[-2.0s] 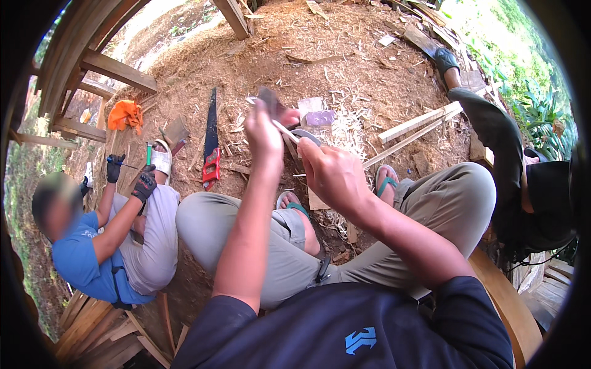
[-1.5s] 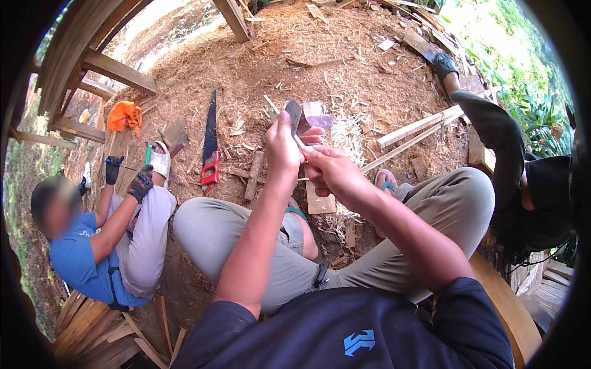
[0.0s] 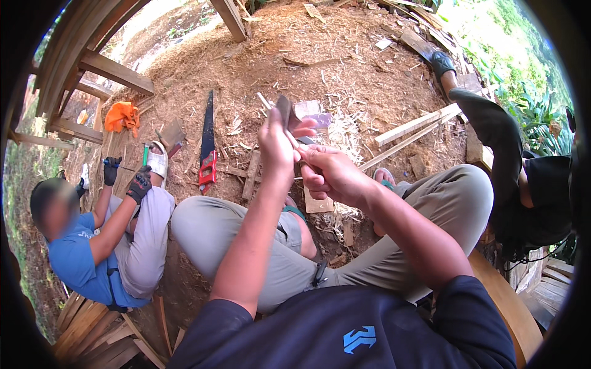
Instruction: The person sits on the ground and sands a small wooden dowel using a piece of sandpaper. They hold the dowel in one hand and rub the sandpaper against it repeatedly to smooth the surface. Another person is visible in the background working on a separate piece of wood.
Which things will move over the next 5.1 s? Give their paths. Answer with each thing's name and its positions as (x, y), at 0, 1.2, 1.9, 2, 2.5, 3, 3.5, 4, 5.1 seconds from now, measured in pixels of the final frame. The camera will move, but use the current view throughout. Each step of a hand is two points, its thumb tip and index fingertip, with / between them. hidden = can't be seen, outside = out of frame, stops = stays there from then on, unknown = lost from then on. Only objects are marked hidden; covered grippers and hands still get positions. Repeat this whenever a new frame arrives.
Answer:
folded piece of sandpaper: (286, 112) (278, 111) (256, 103) (286, 112) (291, 114) (254, 105) (268, 107) (269, 106) (262, 107)
left hand: (268, 105)/(287, 107) (261, 107)/(283, 108) (247, 101)/(269, 101) (270, 108)/(289, 111) (276, 108)/(294, 111) (245, 100)/(263, 102) (258, 101)/(278, 104) (257, 104)/(277, 106) (255, 105)/(275, 104)
right hand: (303, 147)/(294, 159) (302, 145)/(295, 158) (302, 144)/(294, 161) (305, 146)/(300, 156) (300, 148)/(306, 166) (298, 153)/(299, 166) (303, 149)/(305, 163) (305, 149)/(310, 155) (305, 155)/(307, 161)

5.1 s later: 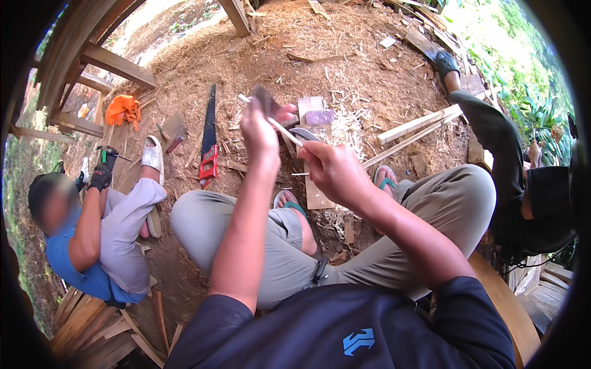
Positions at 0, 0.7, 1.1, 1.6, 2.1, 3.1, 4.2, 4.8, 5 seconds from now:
thin wooden dowel: (286, 133) (293, 130) (299, 130) (304, 133) (291, 125) (297, 125) (283, 136) (295, 130) (279, 129)
folded piece of sandpaper: (265, 101) (282, 106) (295, 110) (310, 117) (279, 101) (289, 104) (242, 99) (286, 107) (262, 101)
left hand: (257, 99)/(278, 99) (274, 102)/(290, 104) (285, 107)/(301, 109) (289, 111)/(300, 114) (268, 99)/(287, 100) (279, 103)/(295, 105) (242, 97)/(261, 96) (272, 103)/(288, 104) (252, 99)/(271, 102)
right hand: (308, 151)/(309, 157) (311, 147)/(316, 151) (319, 150)/(319, 142) (306, 143)/(303, 152) (318, 144)/(316, 144) (317, 143)/(320, 145) (309, 142)/(306, 158) (311, 144)/(315, 155) (310, 139)/(312, 160)

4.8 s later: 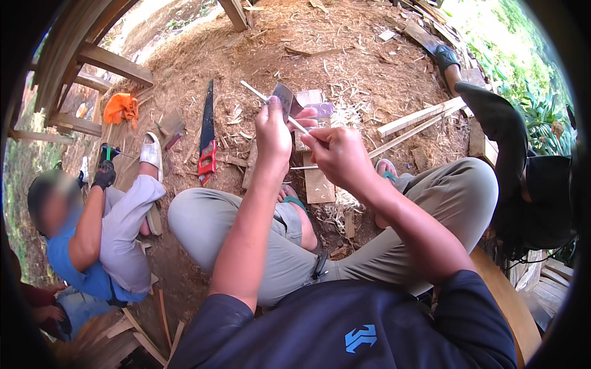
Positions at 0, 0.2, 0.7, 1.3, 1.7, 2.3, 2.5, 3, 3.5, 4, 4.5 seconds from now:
thin wooden dowel: (293, 122) (277, 121) (300, 120) (290, 121) (287, 121) (288, 123) (292, 121) (287, 122) (297, 118) (283, 122) (293, 122)
folded piece of sandpaper: (284, 99) (259, 93) (305, 100) (270, 93) (264, 94) (256, 95) (277, 95) (259, 90) (292, 94) (259, 93) (289, 103)
left hand: (269, 95)/(286, 96) (249, 91)/(268, 95) (287, 93)/(308, 96) (259, 88)/(279, 94) (255, 93)/(275, 94) (240, 96)/(261, 94) (258, 93)/(277, 93) (249, 85)/(273, 88) (272, 89)/(293, 96) (248, 90)/(270, 90) (273, 101)/(290, 103)
right hand: (309, 136)/(313, 147) (308, 131)/(310, 153) (303, 126)/(300, 140) (306, 131)/(304, 145) (303, 130)/(301, 133) (311, 140)/(312, 141) (306, 135)/(307, 139) (306, 129)/(304, 140) (308, 126)/(303, 138) (301, 137)/(302, 140) (310, 131)/(313, 139)

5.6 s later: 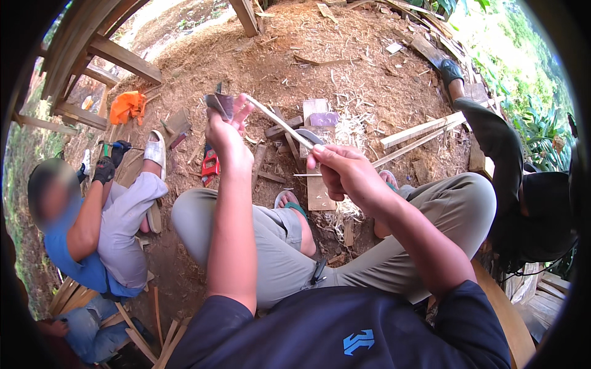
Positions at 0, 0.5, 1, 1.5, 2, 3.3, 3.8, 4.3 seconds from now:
thin wooden dowel: (288, 129) (310, 120) (317, 118) (343, 107) (324, 113) (310, 129) stops
folded piece of sandpaper: (221, 105) (262, 107) (269, 107) (273, 107) (274, 108) (291, 100) (279, 97) (284, 98)
left hand: (215, 106)/(230, 97) (250, 105)/(271, 98) (254, 106)/(277, 100) (258, 107)/(282, 101) (260, 107)/(284, 102) (274, 96)/(298, 97) (267, 94)/(285, 92) (271, 93)/(291, 92)
right hand: (319, 147)/(315, 166) (331, 137)/(320, 155) (333, 138)/(323, 144) (344, 120)/(341, 123) (332, 129)/(332, 134) (323, 139)/(316, 148) (315, 137)/(319, 140) (318, 136)/(314, 144)

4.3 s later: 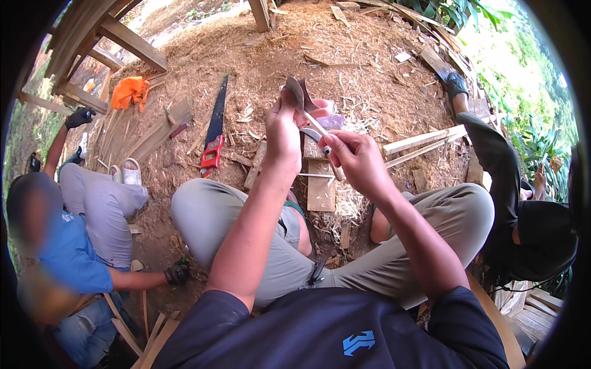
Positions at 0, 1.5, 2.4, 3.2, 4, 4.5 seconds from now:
thin wooden dowel: (319, 128) (306, 129) (320, 132) (303, 130) (318, 122) (320, 121)
folded piece of sandpaper: (298, 95) (279, 89) (306, 109) (277, 87) (313, 100) (317, 97)
left hand: (286, 89)/(306, 90) (263, 87)/(285, 88) (294, 100)/(315, 111) (272, 87)/(291, 94) (297, 91)/(320, 99) (296, 86)/(320, 99)
right hand: (329, 137)/(324, 144) (325, 148)/(320, 153) (330, 144)/(322, 147) (321, 146)/(316, 156) (323, 131)/(323, 138) (327, 128)/(323, 133)

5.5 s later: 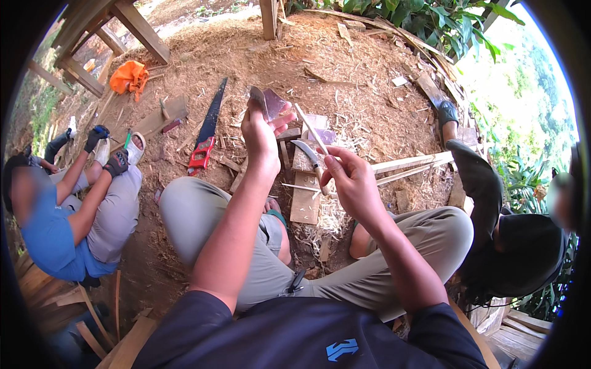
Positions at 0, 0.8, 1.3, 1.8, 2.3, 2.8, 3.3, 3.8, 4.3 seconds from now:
thin wooden dowel: (319, 141) (363, 140) (368, 125) (366, 120) (329, 111) (331, 113) (326, 107) (331, 110) (332, 111)
folded piece of sandpaper: (268, 103) (290, 108) (313, 126) (323, 139) (308, 125) (309, 123) (298, 122) (303, 125) (304, 126)
left hand: (252, 99)/(274, 97) (278, 101)/(295, 104) (307, 121)/(316, 115) (316, 125)/(330, 130) (307, 102)/(315, 110) (303, 103)/(314, 111) (289, 98)/(301, 106) (295, 100)/(305, 106) (298, 102)/(306, 107)
right hand: (330, 158)/(323, 157) (363, 135)/(360, 129) (384, 123)/(385, 119) (377, 125)/(382, 120) (376, 120)/(370, 116) (387, 123)/(371, 118) (393, 120)/(384, 115) stops

